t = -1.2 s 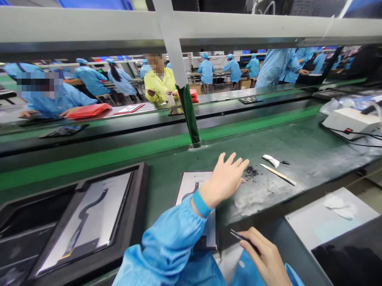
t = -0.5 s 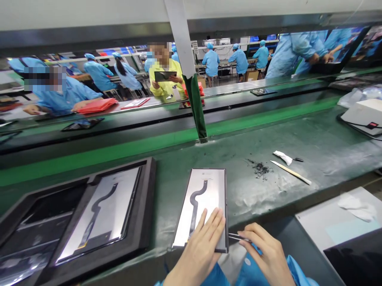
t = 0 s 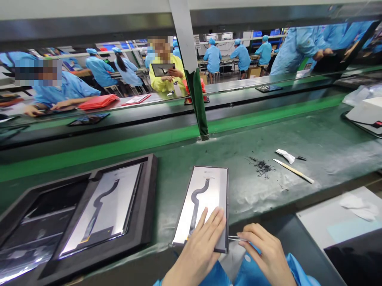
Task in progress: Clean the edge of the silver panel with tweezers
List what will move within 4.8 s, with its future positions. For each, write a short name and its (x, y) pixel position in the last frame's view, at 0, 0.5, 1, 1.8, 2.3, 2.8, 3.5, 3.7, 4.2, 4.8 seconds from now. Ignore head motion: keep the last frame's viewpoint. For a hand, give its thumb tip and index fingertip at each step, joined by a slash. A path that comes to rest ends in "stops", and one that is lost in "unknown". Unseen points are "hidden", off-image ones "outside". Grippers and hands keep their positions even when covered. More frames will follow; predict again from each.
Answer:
metal tweezers: (237, 238) (237, 237) (238, 238) (248, 223) (238, 236) (238, 234) stops
right hand: (241, 240)/(236, 240) (241, 238)/(235, 240) (238, 237)/(239, 247) (248, 221)/(250, 233) (239, 238)/(236, 239) (241, 235)/(236, 237) (240, 234)/(237, 237) (240, 233)/(236, 237) (240, 236)/(236, 238) (241, 232)/(238, 239)

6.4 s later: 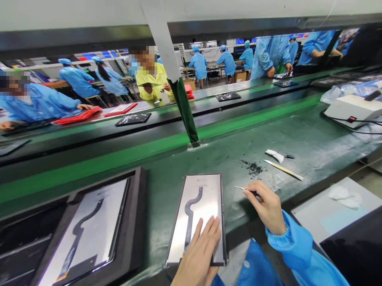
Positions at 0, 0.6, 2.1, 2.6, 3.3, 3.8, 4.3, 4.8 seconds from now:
metal tweezers: (244, 189) (249, 174) (237, 199) (232, 214) (231, 215) (231, 216) (234, 209) (238, 196)
left hand: (203, 257)/(222, 229) (204, 258)/(222, 229) (221, 210)/(222, 216) (217, 214)/(221, 220) (222, 203)/(223, 211) (219, 204)/(221, 211) (222, 226)/(222, 205) (223, 227)/(222, 205)
right hand: (246, 189)/(245, 195) (249, 174)/(249, 181) (238, 199)/(237, 207) (233, 213)/(232, 222) (234, 215)/(234, 223) (233, 215)/(232, 222) (234, 207)/(234, 216) (239, 196)/(240, 204)

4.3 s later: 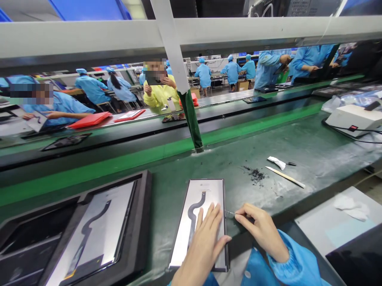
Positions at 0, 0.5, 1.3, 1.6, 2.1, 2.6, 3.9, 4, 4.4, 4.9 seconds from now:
metal tweezers: (236, 214) (240, 201) (232, 217) (232, 221) (233, 220) (236, 215) (233, 200) (232, 205) (233, 219) (231, 217)
left hand: (224, 232)/(224, 210) (225, 232)/(225, 210) (215, 215)/(221, 220) (218, 208)/(224, 214) (221, 209)/(225, 214) (220, 221)/(222, 208) (224, 222)/(224, 207) (222, 215)/(224, 211) (219, 210)/(224, 216) (216, 213)/(221, 217)
right hand: (236, 213)/(237, 221) (241, 201)/(242, 210) (234, 215)/(234, 223) (232, 218)/(232, 227) (234, 218)/(235, 224) (237, 209)/(238, 223) (234, 195)/(236, 208) (232, 200)/(234, 212) (233, 213)/(235, 223) (233, 211)/(234, 223)

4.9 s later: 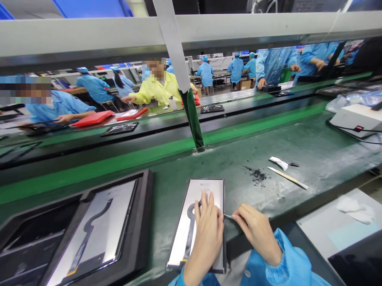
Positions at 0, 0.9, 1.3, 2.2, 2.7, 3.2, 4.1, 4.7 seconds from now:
metal tweezers: (232, 218) (233, 215) (233, 213) (231, 208) (231, 205) (229, 203) (232, 226) (234, 242)
left hand: (217, 214)/(222, 217) (216, 214)/(222, 203) (217, 214)/(222, 202) (216, 214)/(222, 203) (217, 214)/(222, 202) (218, 214)/(223, 204) (231, 264)/(227, 217) (231, 263)/(227, 217)
right hand: (234, 212)/(235, 224) (234, 214)/(233, 221) (233, 211)/(233, 219) (232, 206)/(230, 212) (231, 204)/(229, 209) (229, 202)/(227, 209) unknown

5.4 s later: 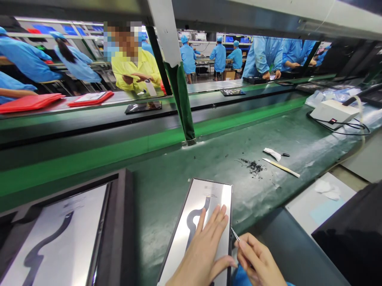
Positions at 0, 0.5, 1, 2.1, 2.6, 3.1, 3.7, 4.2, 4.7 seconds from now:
metal tweezers: (238, 238) (237, 239) (238, 239) (241, 237) (243, 234) (255, 219) (276, 200) (277, 190) (273, 186)
left hand: (234, 261)/(229, 216) (233, 262)/(229, 216) (235, 261)/(229, 216) (233, 262)/(229, 215) (231, 242)/(230, 216) (241, 209)/(245, 217) (251, 155)/(251, 164) (269, 181)/(267, 185) (254, 159)/(258, 166)
right hand: (239, 239)/(235, 251) (241, 236)/(233, 251) (238, 236)/(236, 251) (244, 232)/(239, 249) (249, 235)/(242, 248) (258, 224)/(254, 231) (283, 202)/(274, 210) (283, 192)/(272, 200) (284, 190)/(268, 197)

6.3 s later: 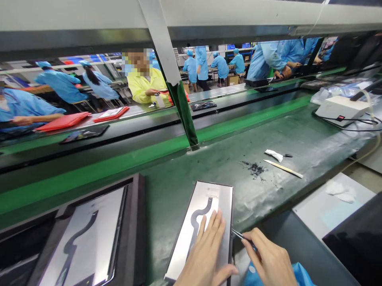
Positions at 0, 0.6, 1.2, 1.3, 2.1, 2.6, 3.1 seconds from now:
right hand: (246, 240)/(241, 242) (246, 242)/(242, 246) (241, 236)/(247, 253) (241, 236)/(248, 253) (240, 235)/(249, 250) (240, 239)/(249, 252) (241, 241)/(248, 255)

